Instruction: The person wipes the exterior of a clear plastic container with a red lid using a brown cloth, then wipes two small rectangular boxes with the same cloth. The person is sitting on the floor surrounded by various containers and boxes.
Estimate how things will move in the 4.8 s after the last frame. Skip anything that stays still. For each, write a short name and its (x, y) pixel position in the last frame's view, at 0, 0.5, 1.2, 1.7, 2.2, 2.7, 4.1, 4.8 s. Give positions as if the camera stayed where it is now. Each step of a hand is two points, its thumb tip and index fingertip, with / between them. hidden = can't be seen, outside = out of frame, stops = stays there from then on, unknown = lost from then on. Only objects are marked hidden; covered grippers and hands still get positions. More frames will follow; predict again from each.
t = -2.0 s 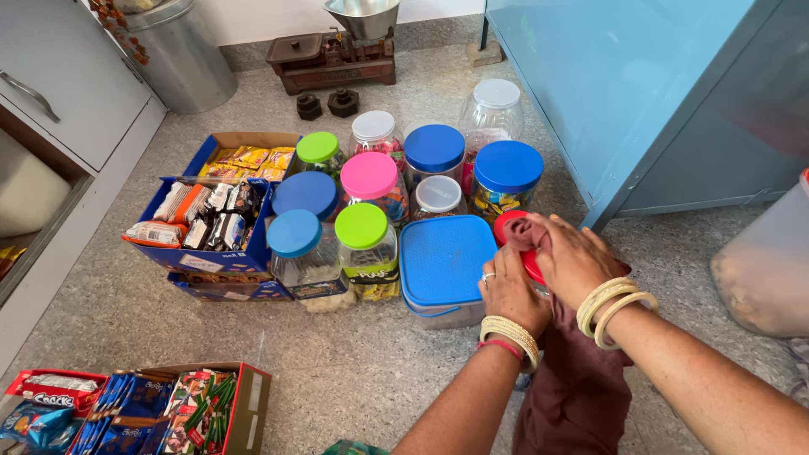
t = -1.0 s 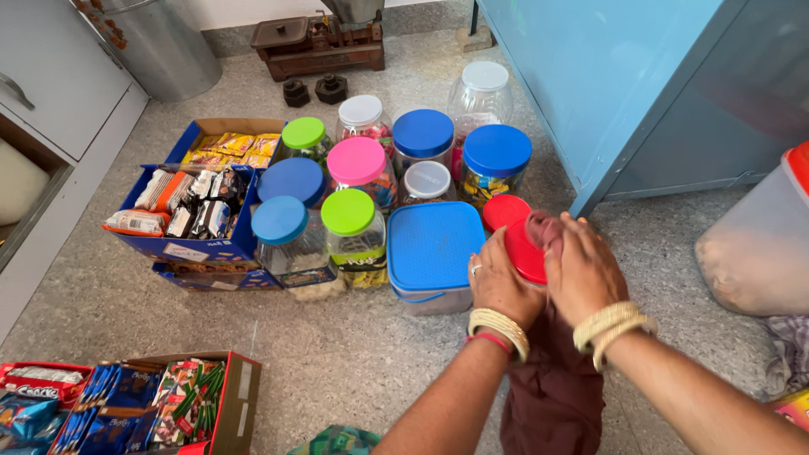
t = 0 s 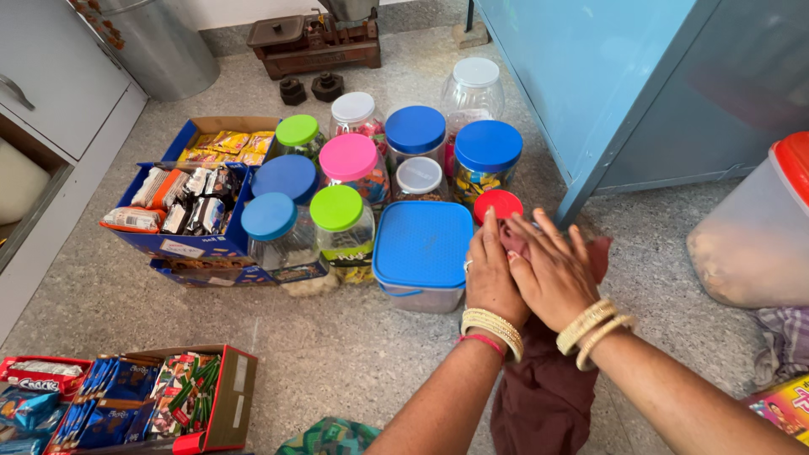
clear red-lidded jar of white candies: (516, 265) (514, 268) (513, 271) (518, 286) (522, 278) (530, 289) (526, 275) (532, 279)
brown cloth: (544, 373) (544, 374) (542, 377) (544, 373) (539, 388) (548, 370) (538, 393) (541, 371)
left hand: (520, 255)/(482, 207) (532, 282)/(480, 217) (519, 292)/(507, 205) (521, 317)/(514, 206) (538, 291)/(486, 223) (544, 310)/(508, 220) (544, 270)/(495, 221) (551, 296)/(508, 218)
right hand: (516, 255)/(513, 219) (525, 242)/(528, 228) (532, 228)/(540, 216) (531, 228)/(531, 222) (548, 248)/(564, 238) (540, 238)/(529, 229) (548, 257)/(575, 245) (549, 238)/(551, 217)

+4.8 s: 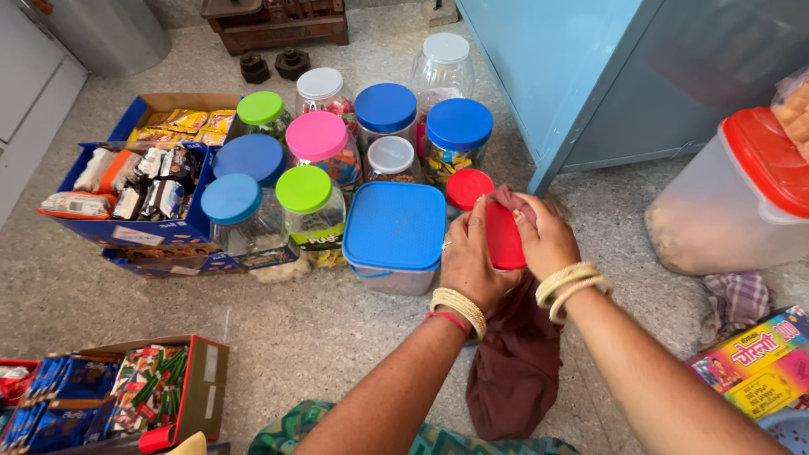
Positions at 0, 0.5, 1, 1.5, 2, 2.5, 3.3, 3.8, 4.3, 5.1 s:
clear red-lidded jar of white candies: (503, 255) (492, 252) (491, 250) (496, 254) (495, 252) (488, 254) (488, 249) (475, 253) (477, 247) (478, 246)
brown cloth: (513, 344) (515, 347) (509, 364) (519, 343) (516, 349) (512, 352) (514, 340) (523, 339) (512, 352) (515, 350)
left hand: (521, 271)/(478, 196) (504, 271)/(472, 193) (508, 255)/(463, 204) (513, 279)/(470, 194) (506, 276)/(459, 201) (510, 265)/(461, 205) (512, 265)/(464, 205) (488, 257)/(462, 191) (501, 254)/(457, 199) (488, 241)/(455, 182)
right hand: (518, 214)/(519, 195) (508, 231)/(511, 203) (513, 234)/(526, 206) (514, 220)/(500, 198) (517, 235)/(529, 203) (518, 233)/(522, 203) (510, 225)/(507, 206) (470, 227)/(464, 200) (483, 226)/(504, 198) (484, 244)/(489, 211)

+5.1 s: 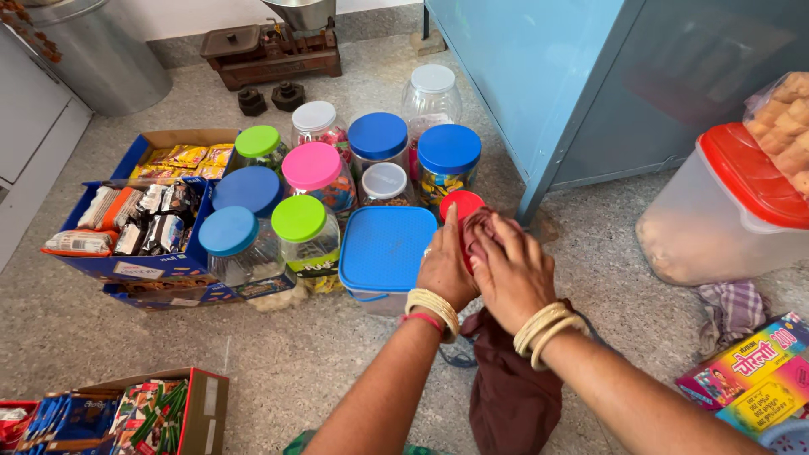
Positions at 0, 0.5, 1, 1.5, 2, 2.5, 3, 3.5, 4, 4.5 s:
clear red-lidded jar of white candies: (471, 265) (465, 251) (473, 267) (479, 264) (490, 261) (504, 262) (479, 227) (474, 258) (469, 228) (449, 229)
brown cloth: (511, 369) (511, 363) (513, 357) (516, 364) (512, 365) (556, 350) (524, 333) (532, 350) (507, 313) (499, 365)
left hand: (481, 260)/(446, 203) (474, 254)/(441, 215) (493, 283)/(462, 204) (494, 281)/(458, 213) (507, 271)/(455, 208) (484, 196)/(467, 136) (521, 214)/(421, 146) (439, 214)/(433, 168) (488, 254)/(417, 152) (440, 245)/(390, 146)
right hand: (477, 263)/(480, 231) (470, 227)/(465, 203) (489, 213)/(486, 208) (485, 230)/(478, 212) (525, 230)/(531, 218) (596, 218)/(519, 168) (517, 169)/(526, 126) (551, 187)/(480, 179) (582, 147)/(512, 125) (513, 201)/(447, 195)

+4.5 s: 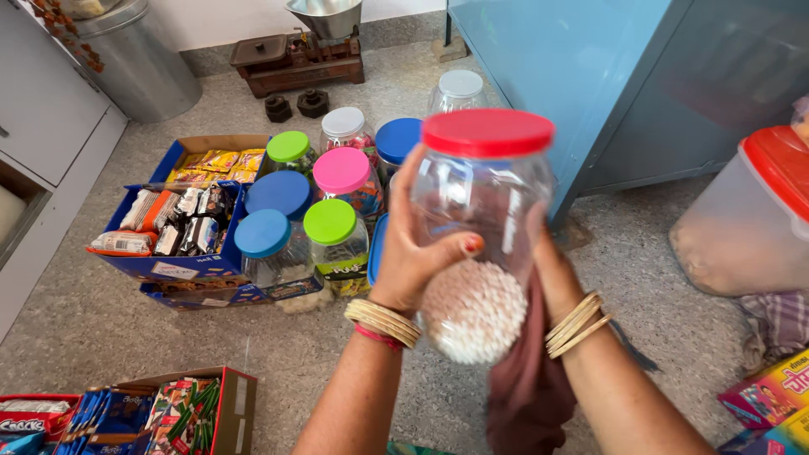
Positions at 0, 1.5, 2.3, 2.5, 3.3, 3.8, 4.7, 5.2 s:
clear red-lidded jar of white candies: (480, 230) (356, 137) (456, 189) (469, 211) (491, 249) (440, 197) (465, 162) (512, 164)
brown cloth: (531, 367) (456, 321) (507, 356) (513, 361) (544, 328) (485, 339) (483, 347) (507, 345)
left hand: (475, 245)/(421, 149) (417, 188)/(302, 156) (464, 239)/(409, 169) (455, 245)/(430, 182) (453, 272)/(475, 210) (442, 216)/(404, 174) (476, 227)/(424, 160) (473, 224)/(451, 170)
right hand: (546, 202)/(476, 197) (509, 213)/(449, 194) (531, 189)/(484, 197) (541, 175)/(481, 179) (589, 137)/(510, 130) (496, 216)/(494, 173) (541, 201)/(514, 182) (568, 184)/(523, 174)

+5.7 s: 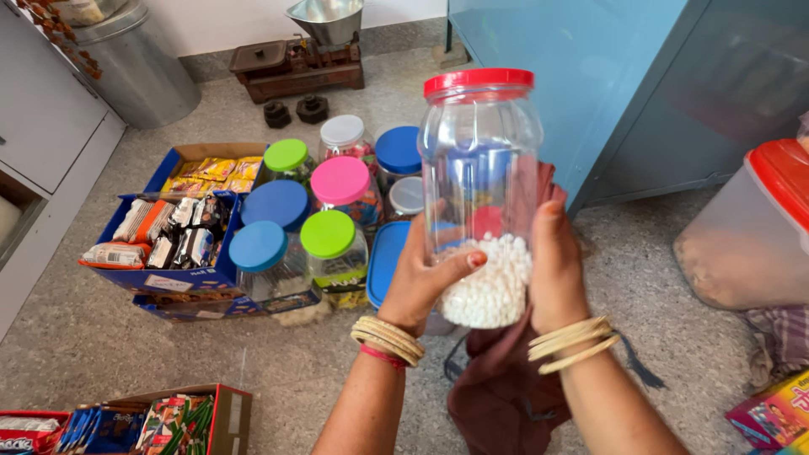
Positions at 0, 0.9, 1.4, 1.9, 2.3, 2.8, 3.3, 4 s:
clear red-lidded jar of white candies: (480, 196) (413, 163) (400, 170) (499, 247) (487, 223) (502, 245) (504, 305) (491, 283)
brown cloth: (503, 373) (490, 316) (485, 315) (536, 387) (509, 376) (512, 385) (570, 328) (558, 331)
left hand: (479, 261)/(442, 203) (483, 245)/(392, 196) (460, 245)/(374, 188) (458, 305)/(472, 235) (484, 289)/(449, 212) (514, 300)/(447, 189) (449, 334)/(500, 254) (509, 296)/(459, 183)
right hand: (561, 203)/(524, 175) (567, 227)/(505, 199) (545, 229)/(495, 211) (595, 182)/(517, 164) (537, 217)/(558, 159) (583, 203)/(532, 184) (588, 232)/(519, 177) (519, 240)/(540, 191)

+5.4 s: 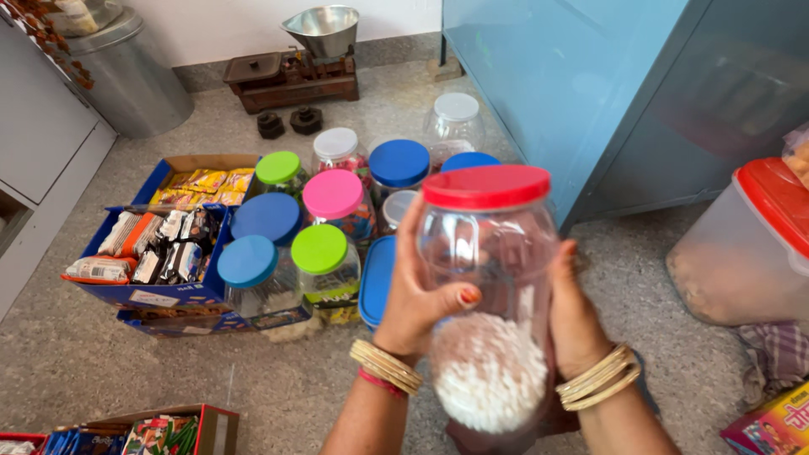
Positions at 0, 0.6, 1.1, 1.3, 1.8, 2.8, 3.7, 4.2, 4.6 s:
clear red-lidded jar of white candies: (488, 291) (426, 243) (465, 209) (471, 194) (426, 177) (469, 200) (617, 280) (560, 279) (543, 305)
brown cloth: (544, 415) (491, 397) (490, 378) (476, 376) (474, 361) (486, 344) (678, 318) (585, 367) (572, 367)
left hand: (469, 295)/(426, 184) (389, 244)/(344, 184) (504, 296)/(419, 197) (509, 277)/(417, 184) (473, 253)/(373, 176) (459, 248)/(416, 175) (584, 331)/(575, 240) (578, 326)/(529, 250) (564, 361)/(525, 280)
right hand: (576, 236)/(500, 219) (540, 262)/(478, 253) (565, 250)/(530, 225) (550, 261)/(510, 243) (518, 231)/(483, 224) (526, 192)/(484, 183) (743, 186)/(684, 168) (599, 263)/(608, 238) (559, 270)/(558, 251)

